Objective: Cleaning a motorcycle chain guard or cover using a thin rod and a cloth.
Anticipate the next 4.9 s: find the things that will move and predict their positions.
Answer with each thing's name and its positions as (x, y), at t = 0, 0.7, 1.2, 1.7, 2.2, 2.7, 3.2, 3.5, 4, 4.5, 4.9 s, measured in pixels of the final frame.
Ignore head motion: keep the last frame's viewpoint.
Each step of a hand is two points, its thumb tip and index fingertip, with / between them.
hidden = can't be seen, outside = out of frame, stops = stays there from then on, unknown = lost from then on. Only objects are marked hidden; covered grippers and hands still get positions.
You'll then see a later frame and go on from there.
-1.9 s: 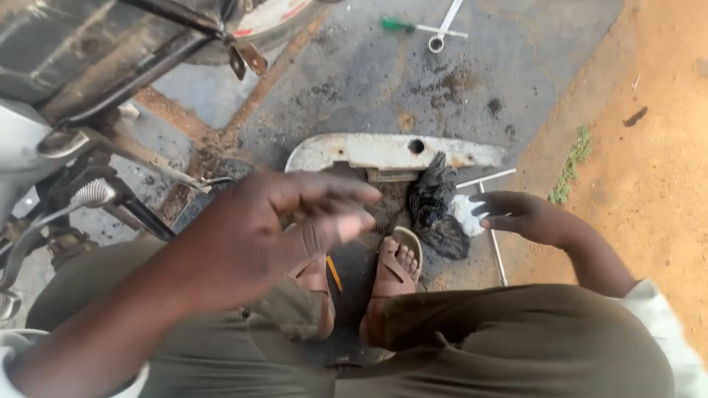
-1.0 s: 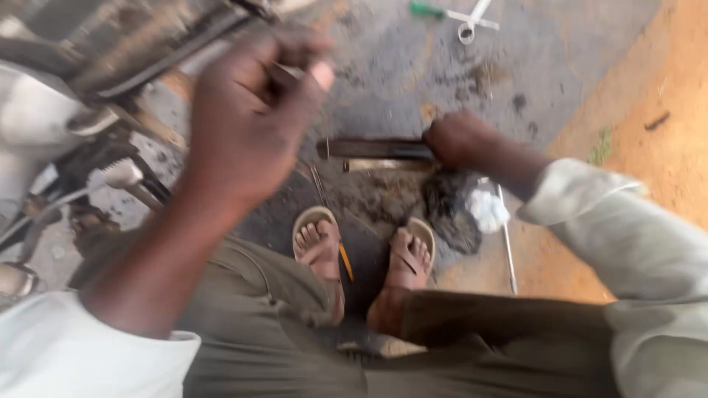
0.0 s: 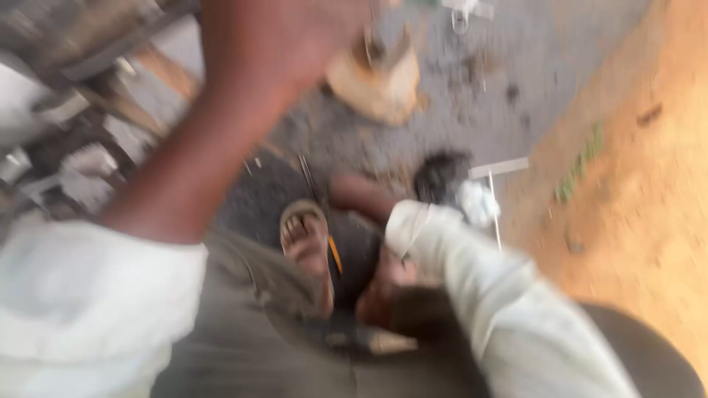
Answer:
curved metal chain guard: (371, 72) (335, 12) (292, 29) (302, 48) (308, 56) (305, 43) (299, 22) (303, 13) (265, 17) (264, 52) (294, 50)
orange and black hacksaw blade: (327, 227) hidden hidden (384, 56) (366, 50) (326, 35) (396, 141) (437, 203) (299, 38) (346, 110) (366, 83)
left hand: (390, 40)/outside outside outside outside outside outside outside outside outside outside outside
right hand: (347, 219)/(351, 216) (322, 189)/(320, 184) (346, 197)/(314, 178) (426, 102)/(395, 57) (412, 118)/(366, 61) (376, 114)/(341, 42) (366, 141)/(349, 65) (358, 115)/(341, 14) (349, 131)/(323, 45) (395, 147)/(355, 94) (397, 134)/(363, 80)

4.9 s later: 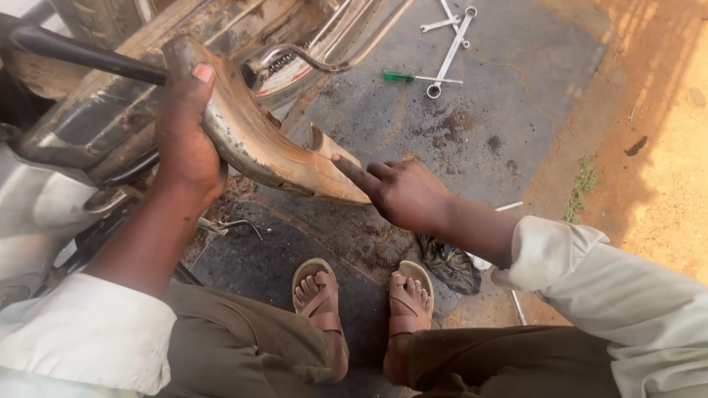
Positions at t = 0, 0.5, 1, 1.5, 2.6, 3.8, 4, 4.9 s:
curved metal chain guard: (263, 144) (251, 136) (256, 139) (282, 131) (383, 101) (382, 108) (402, 87) (451, 168)
orange and black hacksaw blade: (330, 158) (303, 165) hidden hidden (593, 130) (584, 132) (668, 132) outside
left hand: (200, 71)/(215, 43) (190, 72)/(212, 57) (208, 69)/(217, 46) (243, 65)/(226, 45) (399, 173)/(352, 55) (403, 183)/(354, 75) (441, 152)/(361, 45) (555, 197)/(512, 102)
right hand: (370, 192)/(331, 153) (361, 203)/(318, 165) (340, 192)/(302, 149) (346, 180)/(309, 116) (449, 103)/(384, 88) (484, 74)/(412, 45) (505, 59)/(437, 27) (673, 70)/(605, 65)

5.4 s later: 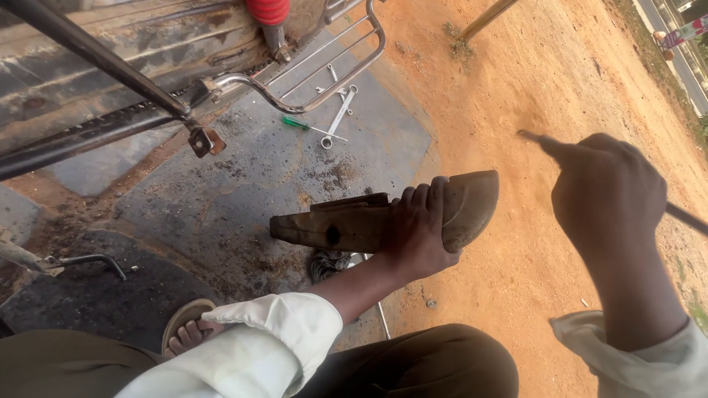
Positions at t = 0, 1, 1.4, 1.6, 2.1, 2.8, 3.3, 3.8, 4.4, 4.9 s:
curved metal chain guard: (382, 223) (381, 175) (376, 174) (377, 159) (373, 147) (329, 170) (315, 149) (320, 168) (250, 167) (218, 158)
orange and black hacksaw blade: (664, 207) (687, 234) (645, 222) (645, 208) (637, 213) (471, 170) (436, 117) (474, 122) (509, 128) (499, 121)
left hand: (455, 254)/(444, 183) (456, 214)/(433, 133) (441, 205)/(413, 123) (442, 194)/(410, 107) (415, 193)/(388, 115) (351, 180)/(363, 124) (359, 163)/(338, 75) (358, 185)/(335, 97) (287, 92)/outside (237, 53)/outside
right hand: (560, 173)/(531, 164) outside outside/(707, 210) (680, 236)/(652, 211) (619, 233)/(629, 211) (512, 129)/(493, 115) (455, 182)/(450, 121) (439, 156)/(416, 97) (575, 125)/(557, 116) (577, 124)/(565, 121)

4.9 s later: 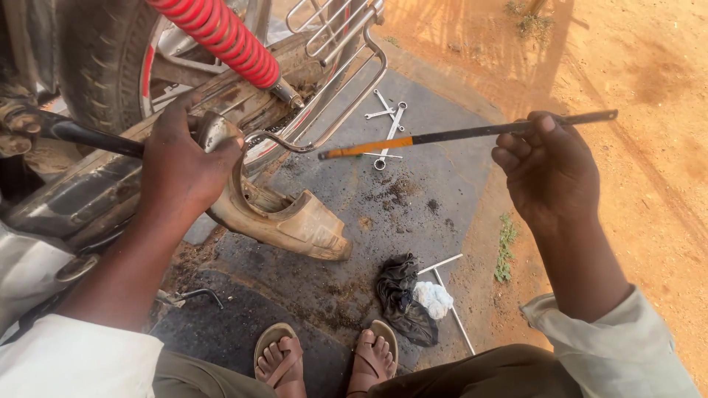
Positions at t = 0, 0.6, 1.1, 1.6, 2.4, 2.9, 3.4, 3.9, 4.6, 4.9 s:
curved metal chain guard: (257, 210) (293, 194) (291, 189) (276, 181) stops
orange and black hacksaw blade: (469, 134) (442, 144) (427, 152) (400, 160) (320, 201) (324, 215) (350, 190) (362, 192) (380, 195) (419, 152)
dark dirty cloth: (403, 301) (403, 301) (403, 301) (403, 301) (393, 293) (420, 217) (396, 189) (397, 195) (410, 215) (392, 213)
left hand: (239, 142)/(196, 94) (273, 147)/(280, 82) (255, 140)/(230, 80) (371, 364)/(366, 370) (326, 235)/(313, 239) (327, 234)/(307, 240) (355, 197)/(340, 198) (374, 220)/(369, 215) (374, 218)/(360, 216) (360, 220)/(359, 224)
right hand: (548, 120)/(536, 118) (486, 141)/(480, 141) (490, 139)/(479, 138) (480, 149)/(471, 150) (402, 305)/(398, 285) (467, 185)/(460, 161) (432, 163)/(413, 141) (416, 158)/(409, 153) (403, 212)/(397, 201) (416, 167)/(410, 167)

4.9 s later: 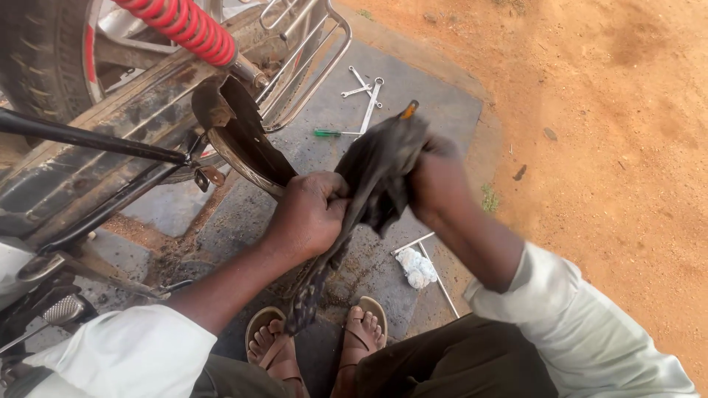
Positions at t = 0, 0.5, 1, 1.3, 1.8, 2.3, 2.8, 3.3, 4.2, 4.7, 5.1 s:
curved metal chain guard: (252, 153) (252, 153) (252, 153) (252, 153) (252, 153) (252, 153) (252, 153) (252, 153) (252, 153) (252, 153) (280, 176)
orange and black hacksaw blade: (398, 124) (351, 163) (394, 159) (518, 95) (384, 140) (446, 130) (558, 107) (439, 146) hidden hidden (391, 152)
dark dirty cloth: (374, 188) (396, 161) (363, 208) (314, 208) (391, 179) (376, 157) (324, 128) (414, 165) (422, 168) (369, 251) (369, 251)
left hand: (342, 197)/(341, 202) (360, 186)/(349, 189) (366, 193)/(358, 187) (296, 153)/(287, 131) (383, 140)/(368, 106) (358, 85)/(349, 69) (299, 93)/(296, 82) (388, 140)/(387, 120) (387, 135)/(376, 108) (433, 240)/(410, 180) (243, 141)/(209, 66)
right hand: (396, 140)/(390, 140) (405, 151)/(397, 149) (390, 162)/(388, 153) (529, 85)/(525, 80) (420, 152)/(419, 145) (482, 148)/(476, 142) (583, 131)/(578, 136) (477, 156)/(477, 156) unknown

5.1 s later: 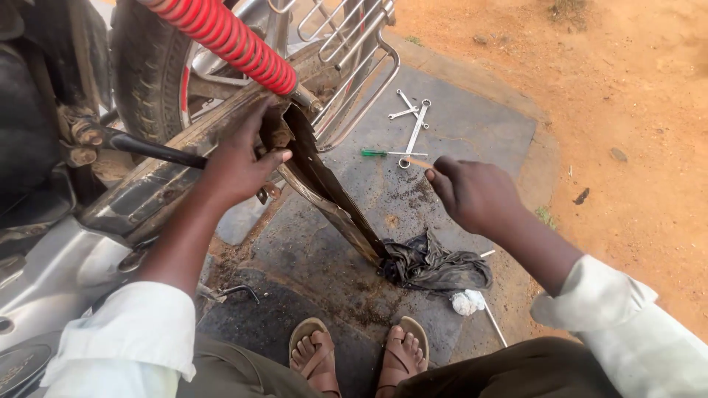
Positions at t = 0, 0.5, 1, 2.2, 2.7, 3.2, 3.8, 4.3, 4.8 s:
curved metal chain guard: (321, 186) (338, 184) (317, 177) (234, 198) (256, 191) (258, 191) (263, 192) stops
orange and black hacksaw blade: (424, 165) (408, 130) (513, 55) (402, 100) (450, 104) (447, 87) (444, 88) (446, 102) (449, 101)
left hand: (291, 156)/(266, 94) (365, 166)/(333, 114) (331, 134)/(325, 114) (303, 146)/(322, 142) (301, 131)/(316, 136) stops
right hand: (437, 178)/(446, 174) (415, 151)/(396, 112) (497, 120)/(479, 114) (321, 133)/(316, 124) (328, 128)/(322, 120) (324, 130)/(322, 122) (326, 132)/(322, 123) (331, 137)/(323, 129) (331, 139)/(325, 131)

